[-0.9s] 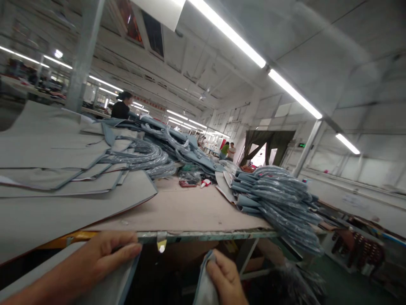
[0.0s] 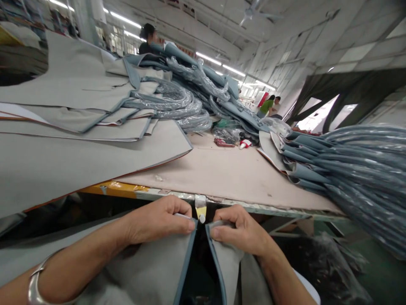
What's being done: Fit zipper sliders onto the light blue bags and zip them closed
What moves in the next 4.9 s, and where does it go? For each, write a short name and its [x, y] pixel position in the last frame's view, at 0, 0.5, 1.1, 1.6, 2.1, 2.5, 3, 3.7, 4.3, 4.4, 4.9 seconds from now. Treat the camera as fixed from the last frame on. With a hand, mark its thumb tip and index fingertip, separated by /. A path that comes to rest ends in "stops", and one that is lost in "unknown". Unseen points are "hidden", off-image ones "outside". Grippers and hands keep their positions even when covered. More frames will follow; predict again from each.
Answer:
light grey-blue zippered bag: [171, 271] [175, 265] [175, 269] [175, 273] [176, 284] [178, 273] [183, 269] [182, 266] [180, 265] [178, 266] [179, 251]
left hand: [198, 228]/[181, 232] [201, 226]/[187, 232] [201, 228]/[188, 234] [200, 226]/[190, 232] [203, 224]/[193, 228] [204, 221]/[192, 227] [204, 219]/[192, 224] [203, 218]/[191, 223] [202, 212]/[192, 222] [202, 210]/[193, 220] [211, 187]/[201, 191]
right hand: [210, 234]/[219, 239] [208, 230]/[216, 236] [208, 229]/[216, 236] [206, 227]/[216, 232] [205, 226]/[215, 232] [205, 222]/[216, 228] [207, 217]/[214, 226] [207, 217]/[216, 228] [209, 214]/[219, 225] [208, 213]/[221, 225] [219, 187]/[224, 198]

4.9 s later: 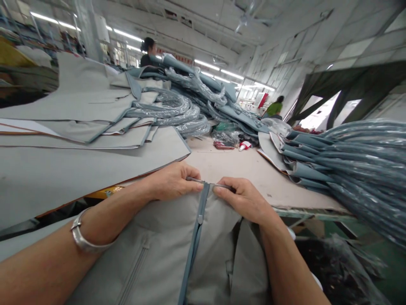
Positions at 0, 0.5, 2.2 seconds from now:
light grey-blue zippered bag: [178, 250] [180, 243] [155, 245]
small metal zipper slider: [200, 219] [201, 218] [205, 287]
left hand: [207, 187]/[199, 192] [208, 191]/[199, 196] outside/[207, 285]
right hand: [215, 188]/[221, 198] [213, 199]/[221, 203] [219, 139]/[220, 140]

